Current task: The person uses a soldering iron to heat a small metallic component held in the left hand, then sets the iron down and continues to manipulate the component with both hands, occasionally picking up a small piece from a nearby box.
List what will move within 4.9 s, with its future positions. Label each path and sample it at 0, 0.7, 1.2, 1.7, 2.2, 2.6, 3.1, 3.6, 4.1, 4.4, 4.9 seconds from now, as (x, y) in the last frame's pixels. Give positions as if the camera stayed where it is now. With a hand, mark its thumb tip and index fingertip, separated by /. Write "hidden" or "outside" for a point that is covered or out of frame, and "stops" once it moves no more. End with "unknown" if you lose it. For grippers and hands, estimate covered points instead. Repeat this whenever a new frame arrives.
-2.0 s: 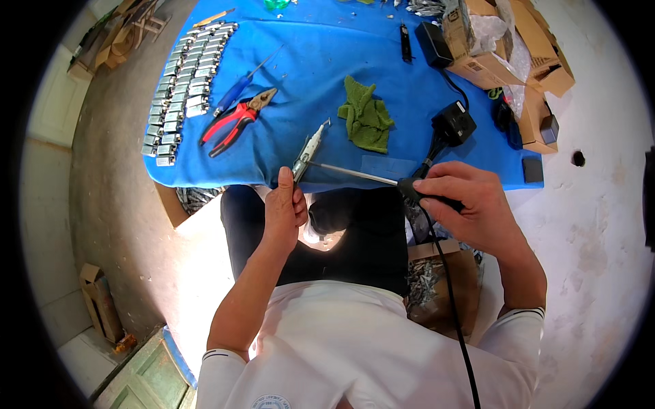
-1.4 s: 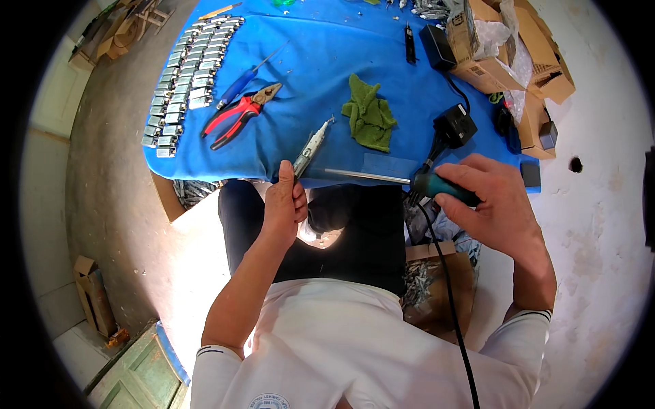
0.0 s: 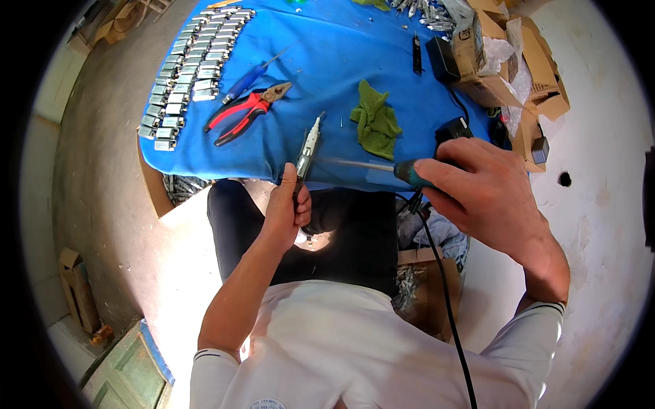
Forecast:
long screwdriver with green-black handle: (393, 169) (386, 171) (384, 174) (385, 194) (374, 196) (362, 195) (361, 200) (357, 205) (354, 206) (369, 192) (358, 203)
silver metal hinge assembly: (306, 154) (315, 159) (314, 163) (316, 165) (312, 157) (306, 151) (310, 154) (310, 153) (306, 151) stops
left hand: (288, 164)/(295, 201) (296, 173)/(298, 202) (286, 167)/(298, 203) (283, 165)/(297, 201) (293, 172)/(301, 208) (289, 165)/(299, 202) (291, 167)/(298, 201) (290, 165)/(297, 201) (288, 168)/(296, 204) (303, 175)/(310, 215) (292, 164)/(295, 200)
right hand: (444, 187)/(435, 171) (439, 193)/(423, 176) (432, 194)/(415, 177) (420, 221)/(415, 198) (410, 205)/(397, 201) (390, 225)/(389, 198) (391, 224)/(383, 203) (385, 215)/(366, 209) (382, 214)/(365, 210) (400, 192)/(382, 194) (386, 208)/(367, 207)

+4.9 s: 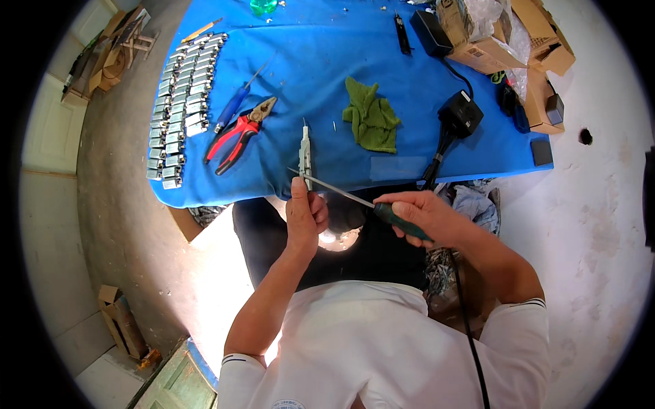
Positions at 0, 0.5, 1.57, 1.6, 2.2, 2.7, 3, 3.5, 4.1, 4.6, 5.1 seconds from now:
long screwdriver with green-black handle: (366, 203) (345, 234) (345, 233) (345, 233) (354, 227) (336, 242) (357, 226) (373, 186) (376, 168) (381, 154) (381, 169)
silver metal hinge assembly: (305, 161) (311, 164) (320, 163) (320, 163) (312, 165) (307, 172) (311, 162) (309, 149) (300, 147) (296, 140) (290, 169)
left hand: (295, 176)/(306, 210) (292, 175)/(304, 208) (303, 176)/(313, 208) (303, 177)/(313, 207) (295, 175)/(317, 212) (293, 179)/(314, 213) (292, 177)/(314, 212) (281, 179)/(285, 213) (297, 114)/(290, 134) (278, 109)/(278, 133) (267, 162)/(254, 183)
right hand: (395, 205)/(378, 205) (368, 245)/(348, 240) (352, 259)/(346, 258) (351, 259)/(345, 259) (370, 242)/(363, 254) (346, 259)/(339, 275) (374, 236)/(364, 252) (393, 203)/(387, 201) (407, 184)/(406, 173) (412, 168)/(414, 150) (418, 173)/(430, 167)

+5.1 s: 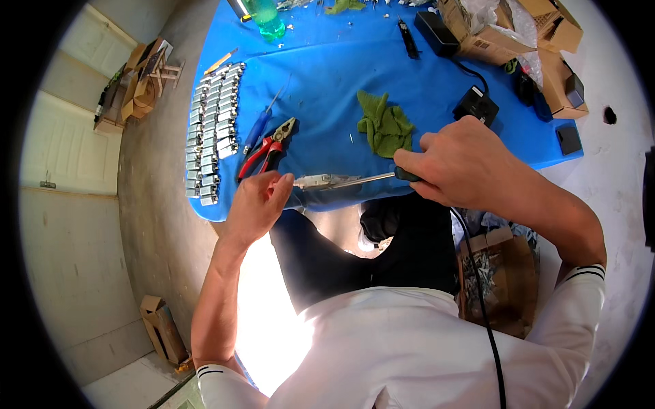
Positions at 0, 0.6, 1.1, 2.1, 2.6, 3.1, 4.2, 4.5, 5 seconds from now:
long screwdriver with green-black handle: (390, 175) (389, 183) (401, 185) (398, 185) (375, 168) (361, 157) (371, 181) (365, 186) (360, 186)
silver metal hinge assembly: (312, 182) (313, 188) (309, 187) (328, 192) (331, 191) (338, 188) (335, 188) (337, 185) (342, 182)
left hand: (290, 177)/(281, 197) (324, 211)/(331, 238) (315, 207)/(320, 233) (336, 213)/(337, 240) (338, 212)/(335, 240) (341, 211)/(337, 238) (341, 210)/(335, 238) (348, 208)/(342, 236) (349, 204)/(341, 230)
right hand: (426, 175)/(437, 168) (417, 196)/(420, 178) (432, 197)/(426, 175) (441, 197)/(414, 182) (421, 164)/(401, 158) (407, 148)/(388, 139) (412, 179)/(394, 168) (402, 184)/(384, 179) (400, 186)/(377, 180)

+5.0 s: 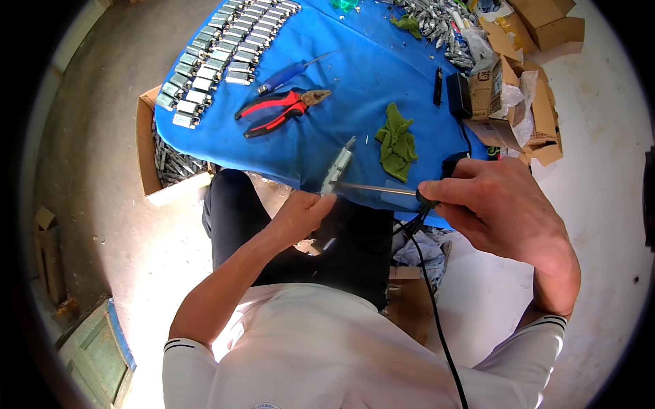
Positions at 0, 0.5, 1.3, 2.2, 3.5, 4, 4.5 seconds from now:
long screwdriver with green-black handle: (413, 193) (398, 186) (401, 196) (404, 212) (415, 183) (406, 158) (404, 155)
silver metal hinge assembly: (336, 173) (339, 169) (341, 167) (338, 166) (330, 158) (333, 159) (337, 161)
left hand: (332, 196)/(313, 219) (336, 193)/(318, 219) (337, 193)/(327, 215) (331, 190)/(325, 212) (332, 182)/(315, 212) (335, 183)/(320, 214) (337, 187)/(333, 219)
right hand: (451, 209)/(438, 196) (436, 199)/(421, 191) (433, 207)/(428, 198) (430, 226)/(425, 216) (441, 201)/(436, 182) (438, 170)/(440, 163) (439, 163)/(431, 155)

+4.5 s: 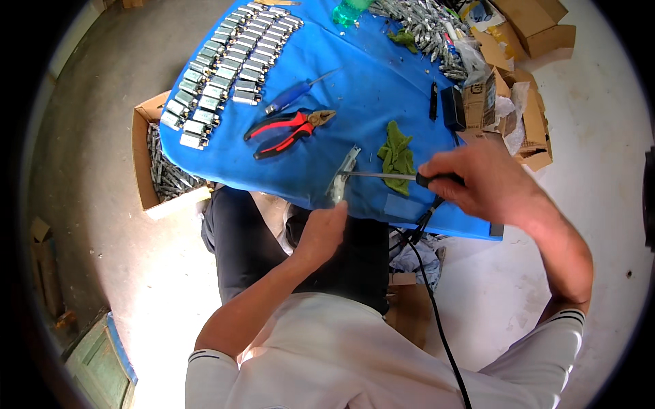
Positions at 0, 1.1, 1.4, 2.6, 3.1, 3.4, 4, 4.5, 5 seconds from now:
long screwdriver with green-black handle: (411, 177) (399, 199) (399, 196) (358, 223) (359, 213) (360, 215) (361, 218) (359, 216) (354, 218)
silver metal hinge assembly: (342, 178) (324, 171) (320, 179) (317, 167) (311, 169) (313, 170) (311, 178) (316, 169) (311, 175)
left hand: (342, 203)/(338, 233) (338, 199)/(331, 221) (339, 208)/(329, 231) (324, 184)/(319, 220) (325, 185)/(320, 221) (325, 190)/(319, 224) (326, 198)/(319, 232) (330, 187)/(320, 222) (329, 193)/(322, 226)
right hand: (442, 185)/(435, 177) (418, 219)/(415, 203) (422, 215)/(418, 198) (366, 248)/(361, 237) (366, 233)/(377, 211) (368, 237)/(377, 220) (370, 240)/(383, 220) (369, 237)/(371, 222) (364, 237)/(369, 219)

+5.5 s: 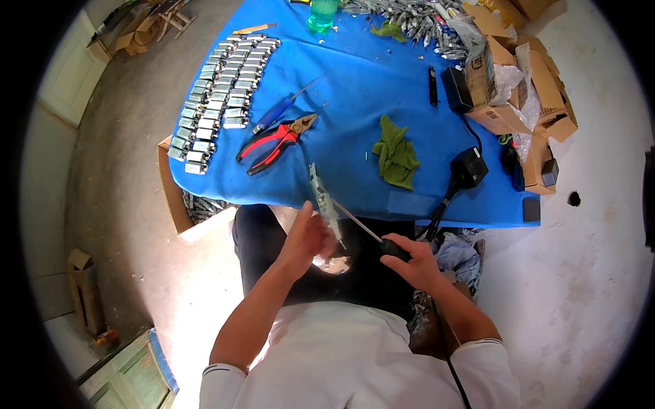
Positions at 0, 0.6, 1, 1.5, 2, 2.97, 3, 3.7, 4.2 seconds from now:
long screwdriver with green-black handle: (376, 236) (371, 232) (369, 227) (381, 217) (361, 237) (377, 195) (377, 194) (371, 197) (365, 176)
silver metal hinge assembly: (324, 202) (312, 191) (310, 191) (318, 199) (315, 193) (314, 200) (314, 200) (314, 200) (307, 200)
left hand: (307, 202)/(330, 233) (317, 190)/(323, 223) (318, 193)/(319, 227) (325, 204)/(322, 236) (323, 199)/(320, 231) (319, 206)/(316, 240) (319, 205)/(315, 240) (319, 210)/(314, 241) (318, 219)/(309, 237)
right hand: (384, 261)/(385, 239) (378, 251)/(385, 230) (381, 236)/(378, 236) (391, 233)/(404, 216) (380, 239)/(374, 260) (404, 207)/(399, 184) (403, 204)/(398, 180) (391, 210)/(407, 191) (377, 181)/(406, 165)

